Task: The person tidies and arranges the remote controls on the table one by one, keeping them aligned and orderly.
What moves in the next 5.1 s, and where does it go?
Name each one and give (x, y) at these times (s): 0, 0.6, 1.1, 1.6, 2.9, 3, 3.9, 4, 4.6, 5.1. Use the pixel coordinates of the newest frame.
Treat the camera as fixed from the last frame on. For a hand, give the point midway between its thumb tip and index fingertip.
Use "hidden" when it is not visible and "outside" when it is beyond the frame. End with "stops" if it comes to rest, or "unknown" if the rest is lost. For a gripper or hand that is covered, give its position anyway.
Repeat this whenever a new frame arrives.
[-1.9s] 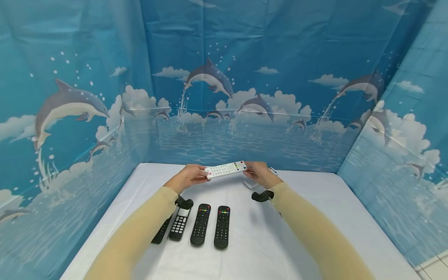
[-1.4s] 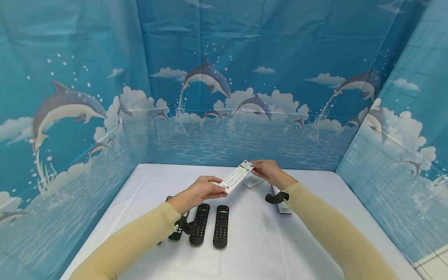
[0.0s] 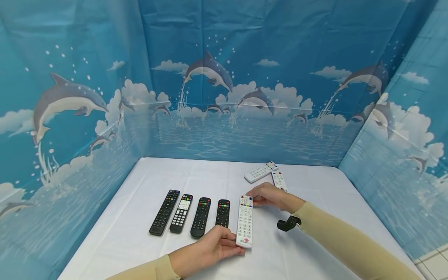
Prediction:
white remote with red logo: (245, 221) (244, 225) (244, 225) (248, 232) stops
white remote with rounded end: (260, 172) (260, 172) (260, 172) (260, 172) (261, 173) (261, 173) (259, 177) (259, 177) (260, 176) (264, 181)
left hand: (243, 239) (241, 238) (240, 237) (240, 229) (256, 168) (258, 168) (258, 177) (259, 178) (261, 177) (265, 184)
right hand: (255, 195) (253, 198) (255, 199) (257, 194) (276, 175) (276, 175) (271, 180) (270, 180) (272, 180) (276, 184)

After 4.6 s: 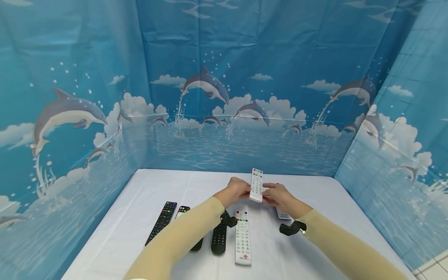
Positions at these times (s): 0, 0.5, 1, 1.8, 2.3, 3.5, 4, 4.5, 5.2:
white remote with rounded end: (256, 185) (260, 190) (265, 205) (266, 227) (265, 232) (265, 237) stops
left hand: (258, 186) (262, 193) (266, 210) (267, 232) (268, 236) (269, 238) (269, 216) (271, 190) (276, 188)
right hand: (269, 189) (273, 193) (279, 208) (280, 230) (280, 233) (282, 242) (287, 228) (297, 201) (300, 194)

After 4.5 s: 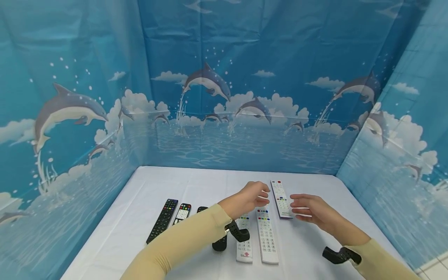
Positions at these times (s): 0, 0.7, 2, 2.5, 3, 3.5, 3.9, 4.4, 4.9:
slim white rectangular remote: (281, 199) (281, 199) (286, 196) (291, 197) (294, 207) (295, 220) (294, 230) (293, 235) (294, 236)
left hand: (273, 188) (278, 186) (284, 191) (288, 190) (293, 202) (293, 216) (294, 223) (298, 229) (297, 229)
right hand: (299, 200) (302, 193) (300, 195) (305, 194) (309, 203) (308, 215) (307, 225) (307, 229) (308, 230)

